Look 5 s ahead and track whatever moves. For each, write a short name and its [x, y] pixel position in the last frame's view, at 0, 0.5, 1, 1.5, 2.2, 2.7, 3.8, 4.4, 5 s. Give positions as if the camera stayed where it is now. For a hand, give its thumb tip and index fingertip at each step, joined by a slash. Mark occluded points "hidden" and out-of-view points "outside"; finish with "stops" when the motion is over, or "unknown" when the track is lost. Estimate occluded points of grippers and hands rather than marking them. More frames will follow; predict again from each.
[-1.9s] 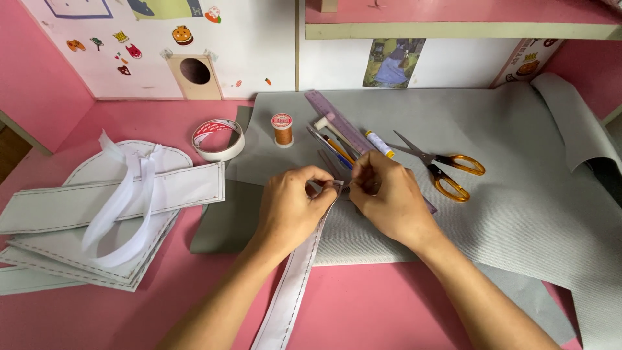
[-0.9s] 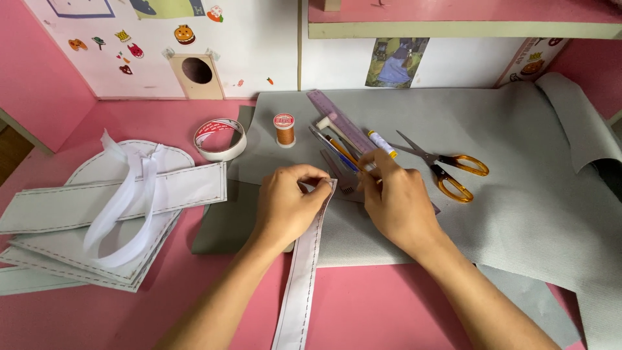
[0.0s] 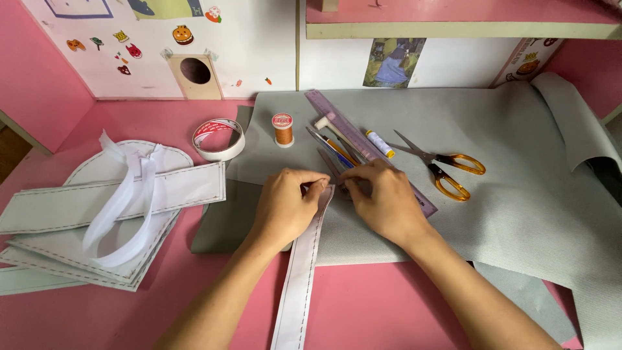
narrow white stitched fabric strip: [301, 272] [315, 265] [322, 263] [350, 270] [348, 270] [360, 268] [382, 278] [363, 255] [363, 254]
left hand: [322, 184]/[331, 178] [314, 161]/[321, 166] [322, 167]/[327, 167] [303, 156]/[306, 163] [327, 165]/[328, 166] [341, 179]/[347, 180] [344, 198]/[348, 206] [305, 161]/[313, 162] [311, 163]/[318, 167]
right hand: [348, 183]/[342, 177] [330, 201]/[326, 200] [338, 189]/[329, 195] [330, 200]/[327, 212] [338, 179]/[325, 188] [352, 178]/[350, 182] [340, 185]/[336, 188] [346, 168]/[338, 172] [350, 194]/[348, 191]

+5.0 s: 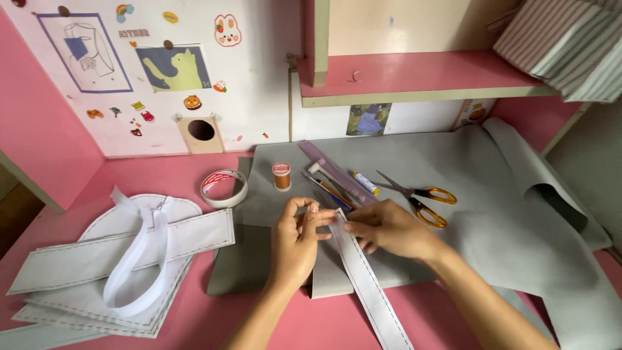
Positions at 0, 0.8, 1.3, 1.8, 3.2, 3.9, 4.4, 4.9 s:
narrow white stitched fabric strip: [363, 282] [363, 296] [363, 307] [364, 314] [363, 321] [358, 302] [352, 293] [328, 252]
orange-handled scissors: [415, 197] [415, 197] [424, 199] [430, 187] [386, 214] [427, 201] stops
left hand: [312, 205]/[318, 207] [332, 219]/[335, 223] [306, 207]/[311, 209] [316, 210]/[319, 212] [322, 215]/[322, 216] [318, 217]/[320, 217] [326, 221]/[324, 221] [371, 37]/[363, 56]
right hand: [347, 229]/[344, 226] [348, 205]/[347, 224] [431, 211]/[430, 193] [445, 211]/[451, 199] [407, 209]/[403, 204] [436, 212]/[432, 206] [337, 264]/[345, 234] [333, 255]/[336, 239]

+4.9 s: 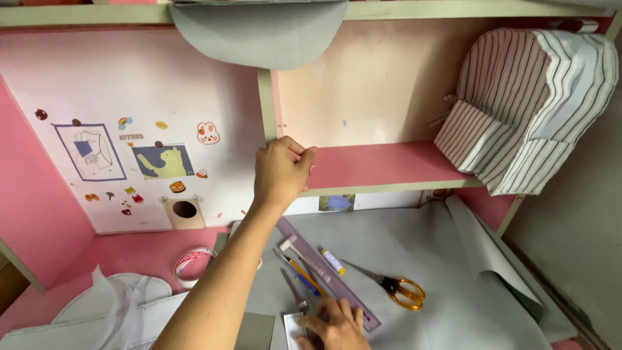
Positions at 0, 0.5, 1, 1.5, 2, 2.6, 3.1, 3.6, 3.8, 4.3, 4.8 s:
narrow white stitched fabric strip: [294, 335] [294, 335] outside outside outside outside outside [262, 310] [276, 308] [285, 315] [276, 319]
white zipper: [119, 316] [119, 316] [119, 316] [119, 316] [119, 316] [119, 316] [119, 316] [119, 316] [117, 313] [101, 344] [101, 344]
left hand: [314, 149]/[309, 163] [292, 223]/[297, 217] [284, 260]/[285, 258] [298, 329]/[303, 295] [276, 320]/[281, 302] outside outside [108, 310]/[112, 304] outside/[156, 320] [86, 323]/[89, 316] outside
right hand: [296, 340]/[301, 322] [287, 335]/[283, 344] unknown

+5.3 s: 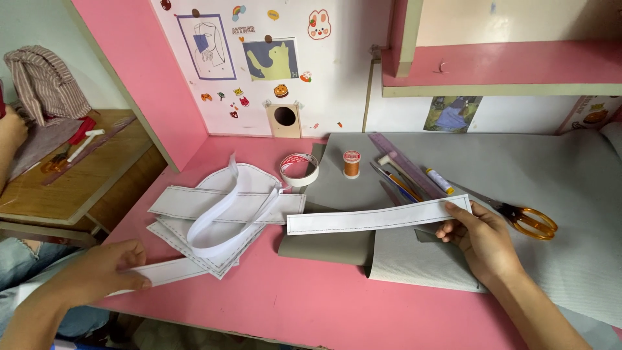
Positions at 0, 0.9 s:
narrow white stitched fabric strip: [379, 219] [454, 172]
narrow white stitched fabric strip: [146, 276] [271, 212]
left hand: [148, 283]/[136, 274] [272, 209]/[276, 195]
right hand: [448, 205]/[448, 210] [524, 187]/[528, 173]

